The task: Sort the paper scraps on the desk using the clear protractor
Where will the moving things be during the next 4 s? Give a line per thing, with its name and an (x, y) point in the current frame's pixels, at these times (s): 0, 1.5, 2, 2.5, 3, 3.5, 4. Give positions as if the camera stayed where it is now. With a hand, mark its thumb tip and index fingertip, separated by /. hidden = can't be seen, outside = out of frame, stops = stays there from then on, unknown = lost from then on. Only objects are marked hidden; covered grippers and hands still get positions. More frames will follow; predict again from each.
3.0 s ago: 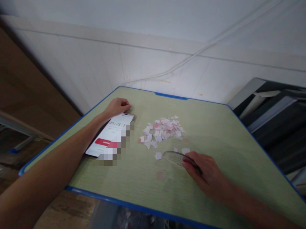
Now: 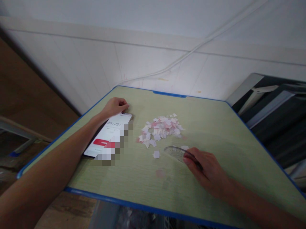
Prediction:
clear plastic protractor: (179, 155) (189, 157) (196, 158) (192, 146) (191, 155) (193, 160) (198, 164)
white squarish paper scrap: (156, 155) (172, 157) (181, 165) (181, 165) (182, 166) (186, 178) (183, 181)
white rectangular paper scrap: hidden (199, 170) (199, 170) (199, 170) (199, 170) (203, 177) (205, 185)
cream paper scrap: (185, 148) (185, 148) (185, 148) (185, 149) (186, 159) (190, 171) (190, 178)
right hand: (186, 157)/(185, 163) (195, 158)/(201, 167) (201, 157)/(208, 166) (198, 146)/(199, 151) (196, 153)/(200, 161) (197, 157)/(204, 166) (202, 163)/(209, 170)

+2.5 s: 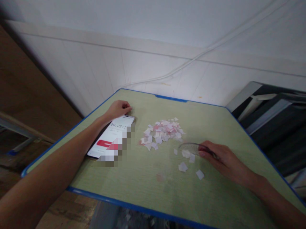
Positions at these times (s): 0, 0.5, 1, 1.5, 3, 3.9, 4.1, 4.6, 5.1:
clear plastic protractor: (193, 150) (192, 160) (194, 165) (199, 169) (194, 181) (196, 164) (198, 172) (198, 171) (194, 172)
white squarish paper scrap: (183, 167) (183, 170) (186, 182) (184, 186) (185, 204) (178, 174) (179, 174) (181, 186) (181, 186)
white rectangular paper scrap: (200, 174) (200, 174) (203, 182) (206, 190) (210, 203) stops
cream paper scrap: (186, 153) (187, 163) (191, 175) (191, 182) (193, 198) stops
right hand: (199, 151)/(200, 156) (197, 157)/(200, 165) (198, 161)/(204, 171) (202, 167)/(210, 175) (197, 179)/(207, 186) (200, 165)/(212, 173) (202, 173)/(214, 180) (201, 171)/(213, 179) (198, 171)/(207, 179)

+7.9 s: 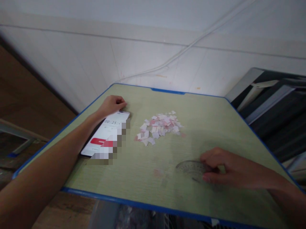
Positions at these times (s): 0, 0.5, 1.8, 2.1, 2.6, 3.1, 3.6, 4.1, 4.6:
clear plastic protractor: (194, 172) (191, 165) (192, 185) (176, 177) (168, 159) (152, 173) (147, 189) (147, 173) (144, 189)
right hand: (199, 172)/(219, 179) (193, 165)/(209, 172) (197, 188)/(208, 188) (181, 179)/(192, 182) (173, 159)/(183, 167) (158, 173)/(167, 179) (153, 191)/(166, 193) (153, 174)/(162, 178) (148, 194)/(164, 193)

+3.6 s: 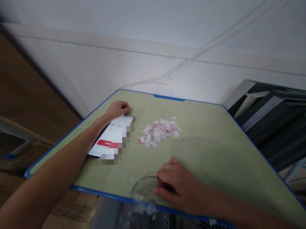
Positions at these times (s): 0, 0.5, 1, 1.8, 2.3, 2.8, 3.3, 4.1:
clear plastic protractor: (149, 190) (149, 175) (146, 190) (166, 201) (179, 208) (167, 207) (168, 169) (175, 147)
right hand: (155, 192)/(166, 194) (154, 176)/(163, 180) (150, 195)/(164, 194) unknown

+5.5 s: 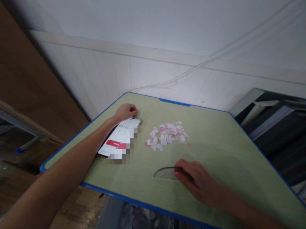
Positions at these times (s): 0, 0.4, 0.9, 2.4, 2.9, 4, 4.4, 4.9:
clear plastic protractor: (169, 174) (165, 174) (162, 187) (162, 190) (168, 163) (166, 169) (166, 167) (167, 166)
right hand: (176, 171)/(176, 178) (173, 175)/(175, 181) (170, 187)/(172, 190) (170, 190)/(173, 194) (174, 164)/(177, 168) (170, 170)/(173, 175) (171, 168)/(174, 172) (171, 167)/(175, 171)

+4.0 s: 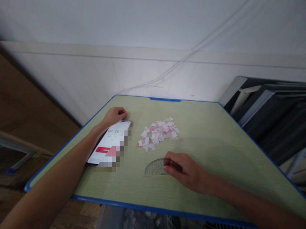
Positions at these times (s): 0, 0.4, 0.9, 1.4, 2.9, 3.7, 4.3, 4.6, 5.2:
clear plastic protractor: (160, 168) (160, 166) (161, 165) (160, 168) (168, 145) (171, 157) (173, 158) (172, 160) (180, 154)
right hand: (164, 168)/(167, 172) (165, 166)/(168, 170) (165, 165)/(169, 168) (165, 167)/(168, 171) (174, 145)/(175, 150) (174, 155)/(181, 160) (175, 156)/(182, 161) (175, 157)/(181, 161) (183, 152)/(193, 157)

